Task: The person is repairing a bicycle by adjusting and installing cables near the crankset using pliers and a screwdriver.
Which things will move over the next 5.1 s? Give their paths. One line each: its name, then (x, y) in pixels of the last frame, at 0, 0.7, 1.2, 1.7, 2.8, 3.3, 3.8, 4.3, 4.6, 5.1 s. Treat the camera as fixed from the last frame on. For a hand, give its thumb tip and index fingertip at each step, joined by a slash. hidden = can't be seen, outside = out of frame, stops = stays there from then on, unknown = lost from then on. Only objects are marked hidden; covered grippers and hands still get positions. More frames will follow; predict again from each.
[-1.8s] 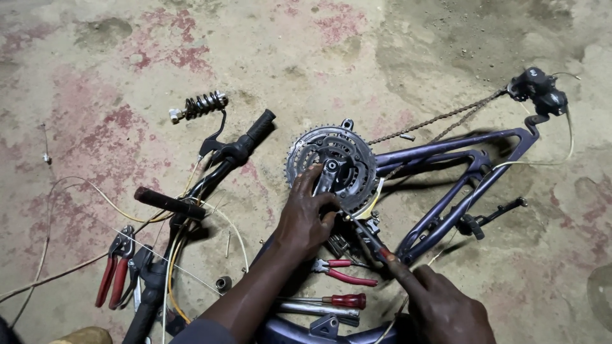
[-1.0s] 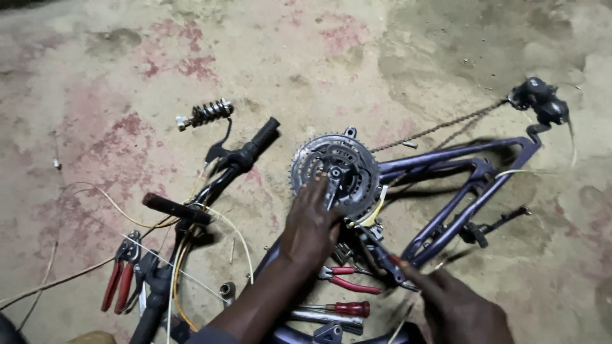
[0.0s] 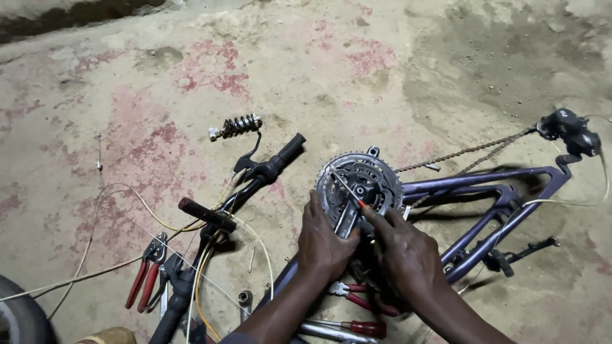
red-handled long screwdriver: (361, 203) (362, 233) (356, 240) (357, 239) (360, 206) (361, 207) (368, 206) (363, 207) (360, 210) (386, 206)
left hand: (357, 232)/(308, 191) (355, 237)/(324, 223) (354, 239)/(319, 216) (355, 236)/(320, 207) (358, 235)/(324, 205) (356, 235)/(317, 207) (358, 237)/(323, 222) (354, 234)/(311, 213) (352, 237)/(311, 215) (349, 237)/(308, 217)
right hand: (381, 243)/(367, 208) (383, 265)/(366, 235) (386, 280)/(361, 241) (387, 281)/(360, 238) (392, 242)/(366, 208) (380, 243)/(371, 219) (385, 222)/(372, 213) (375, 227)/(366, 208) (387, 232)/(366, 210) (407, 224)/(403, 212)

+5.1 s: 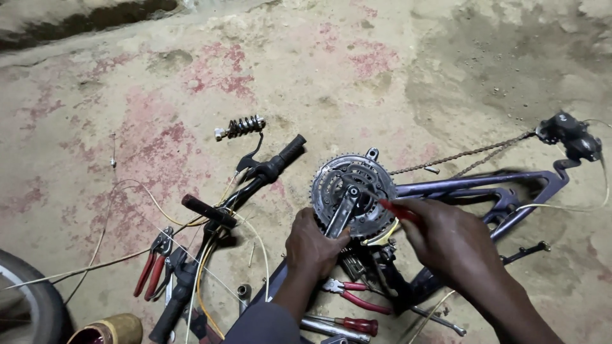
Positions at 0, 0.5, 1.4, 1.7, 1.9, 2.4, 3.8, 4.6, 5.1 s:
red-handled long screwdriver: (382, 202) (394, 208) (406, 236) (415, 243) (409, 230) (416, 246) (375, 249) (369, 256) (371, 244)
right hand: (403, 220)/(400, 208) (413, 231)/(399, 209) (425, 269)/(420, 248) (439, 280)/(433, 256) (426, 261)/(417, 235) (436, 282)/(423, 250) (331, 309)/(351, 315) (320, 315)/(341, 318) (315, 294)/(335, 302)

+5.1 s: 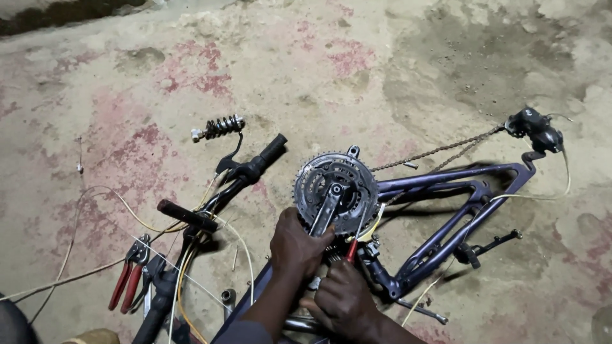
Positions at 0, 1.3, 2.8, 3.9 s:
left hand: (332, 229)/(300, 216) (330, 229)/(296, 216) (322, 217)/(297, 216) (324, 218)/(298, 216)
right hand: (301, 299)/(321, 306) (316, 291)/(334, 303) (305, 313)/(323, 320) (296, 299)/(311, 302)

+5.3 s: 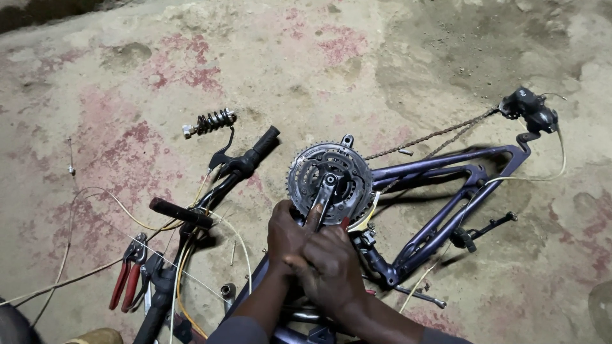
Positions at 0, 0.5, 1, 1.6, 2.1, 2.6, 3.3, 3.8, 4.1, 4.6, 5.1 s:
red-handled long screwdriver: (345, 223) (342, 242) (352, 236) (357, 230) (342, 272) (383, 186) (377, 189) (378, 188) (382, 191) (370, 189) (372, 184)
right hand: (284, 257)/(304, 269) (311, 302)/(329, 318) (328, 299)/(346, 308) (341, 287)/(352, 297) (331, 317)/(328, 313) (442, 183)/(435, 217) (413, 210)/(398, 189) (404, 211)/(403, 197) (413, 220)/(405, 201) (394, 216)/(383, 199) (394, 204)/(389, 193)

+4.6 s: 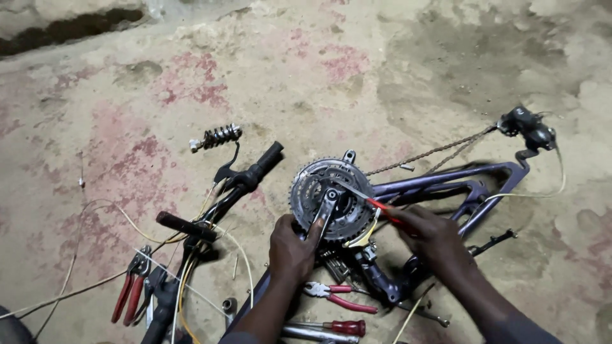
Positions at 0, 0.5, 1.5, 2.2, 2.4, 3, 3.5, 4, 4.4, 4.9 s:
red-handled long screwdriver: (373, 202) (375, 196) (374, 203) (368, 208) (369, 212) (365, 214) (364, 215) (362, 217) (365, 215) (364, 211)
right hand: (397, 228)/(387, 212) (397, 217)/(392, 205) (396, 225)/(388, 207) (385, 239)/(385, 221) (393, 258)/(376, 212) (388, 259)/(375, 211) (386, 254)/(370, 210) (381, 259)/(372, 222) (389, 257)/(375, 207) (381, 252)/(368, 207)

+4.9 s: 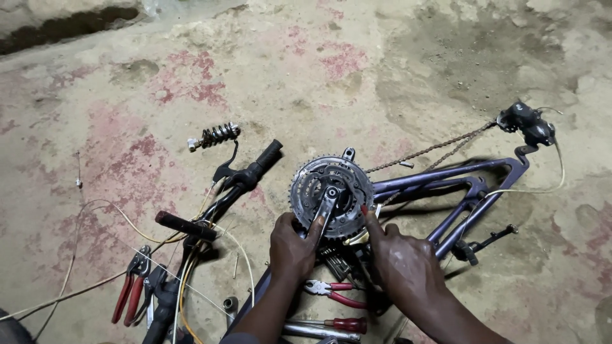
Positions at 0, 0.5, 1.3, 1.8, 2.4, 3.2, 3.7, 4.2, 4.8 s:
red-handled long screwdriver: (364, 209) (371, 206) (350, 208) (330, 199) (330, 189) (358, 223) (365, 203) (362, 204) (353, 211)
right hand: (383, 250)/(368, 205) (392, 229)/(388, 218) (356, 264)/(353, 259) (303, 225)/(306, 219) (280, 212)/(289, 209) (342, 227)/(346, 219) (384, 235)/(379, 213) (373, 230)/(380, 222) (351, 244)/(361, 218)

